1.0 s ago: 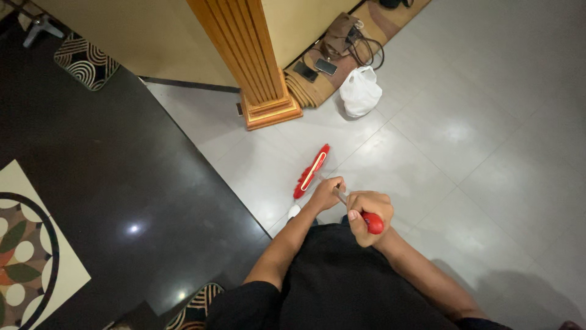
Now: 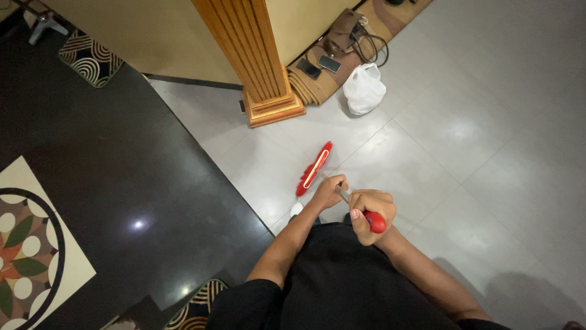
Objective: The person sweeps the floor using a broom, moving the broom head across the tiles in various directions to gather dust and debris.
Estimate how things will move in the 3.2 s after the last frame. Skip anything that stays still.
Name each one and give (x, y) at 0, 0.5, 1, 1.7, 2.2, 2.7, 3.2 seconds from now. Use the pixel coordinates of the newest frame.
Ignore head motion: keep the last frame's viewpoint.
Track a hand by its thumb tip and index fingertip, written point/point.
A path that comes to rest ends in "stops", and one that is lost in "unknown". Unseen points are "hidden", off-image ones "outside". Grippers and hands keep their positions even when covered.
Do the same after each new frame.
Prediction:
red broom with metal handle: (325, 178) (327, 181) (331, 187) (344, 203) (364, 189) (369, 177) (371, 178)
left hand: (346, 187)/(342, 188) (346, 192)/(343, 191) (350, 188)/(344, 190) (360, 200)/(357, 204) (372, 195)/(367, 197) stops
right hand: (352, 206)/(361, 217) (351, 209)/(361, 219) (359, 218)/(370, 225) (410, 255)/(421, 257) (424, 239)/(435, 246) (412, 233)/(423, 239) (411, 232)/(424, 241)

